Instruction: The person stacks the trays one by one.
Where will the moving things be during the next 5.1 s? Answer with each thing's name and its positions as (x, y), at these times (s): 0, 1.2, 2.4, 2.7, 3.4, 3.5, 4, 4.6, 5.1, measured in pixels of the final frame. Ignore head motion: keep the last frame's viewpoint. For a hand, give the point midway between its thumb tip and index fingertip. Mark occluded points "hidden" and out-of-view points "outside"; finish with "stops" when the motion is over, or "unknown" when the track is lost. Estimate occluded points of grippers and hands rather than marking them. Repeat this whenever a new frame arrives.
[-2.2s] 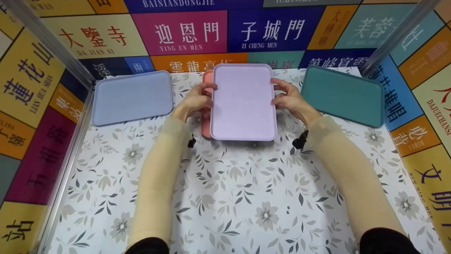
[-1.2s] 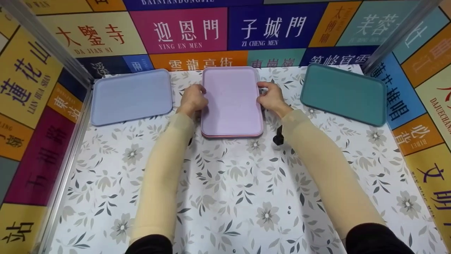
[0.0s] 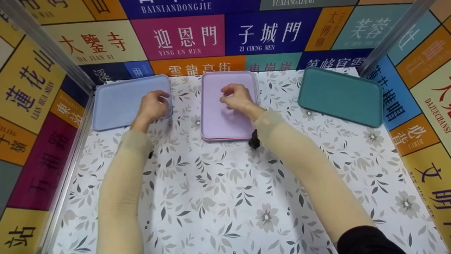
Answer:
light blue tray: (132, 102) (134, 101) (136, 105) (140, 105) (145, 100) (146, 98) (155, 95) (168, 93) (174, 93)
left hand: (171, 97) (105, 111) (100, 117) (105, 114) (109, 106) (110, 106) (121, 106) (136, 106) (143, 109)
right hand: (226, 93) (179, 99) (179, 104) (183, 103) (194, 94) (196, 91) (205, 88) (195, 101) (197, 101)

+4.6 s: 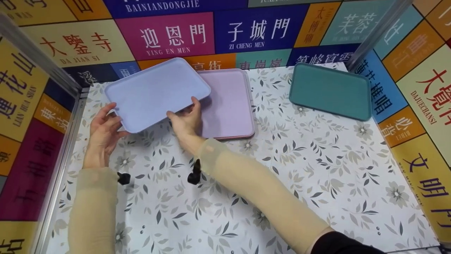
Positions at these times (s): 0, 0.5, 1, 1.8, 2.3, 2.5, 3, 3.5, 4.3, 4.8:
light blue tray: (158, 94) (164, 94) (155, 104) (164, 114) (184, 105) (193, 103) (214, 103) (222, 102) stops
left hand: (126, 108) (132, 111) (115, 100) (139, 109) (159, 102) (168, 100) (190, 101) (199, 100) (199, 100) (209, 91)
right hand: (186, 101) (188, 102) (189, 106) (198, 105) (217, 96) (226, 94) (244, 93) (252, 93) (254, 97) (263, 95)

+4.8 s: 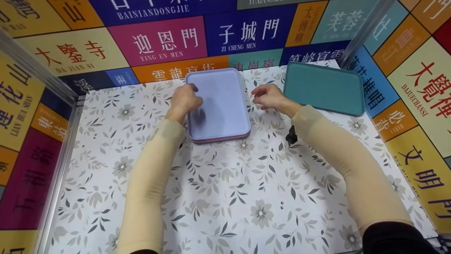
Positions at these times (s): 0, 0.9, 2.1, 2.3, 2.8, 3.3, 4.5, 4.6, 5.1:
teal green tray: (324, 88) (324, 88) (322, 88) (323, 88) (322, 85) (320, 90) (315, 87) stops
left hand: (203, 93) (254, 91) (291, 87) (290, 88) (287, 86) (286, 84) (281, 86) stops
right hand: (257, 95) (317, 88) (363, 97) (367, 99) (367, 98) (367, 100) (344, 101) (341, 101) (339, 100)

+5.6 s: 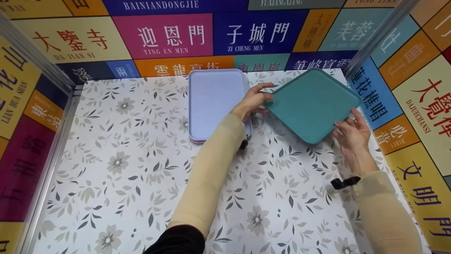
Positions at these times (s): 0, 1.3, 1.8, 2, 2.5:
teal green tray: (313, 105) (280, 104) (256, 100) (245, 100) hidden
left hand: (279, 88) (255, 90) (230, 92) (220, 94) unknown
right hand: (347, 112) (314, 96) (289, 90) (278, 90) unknown

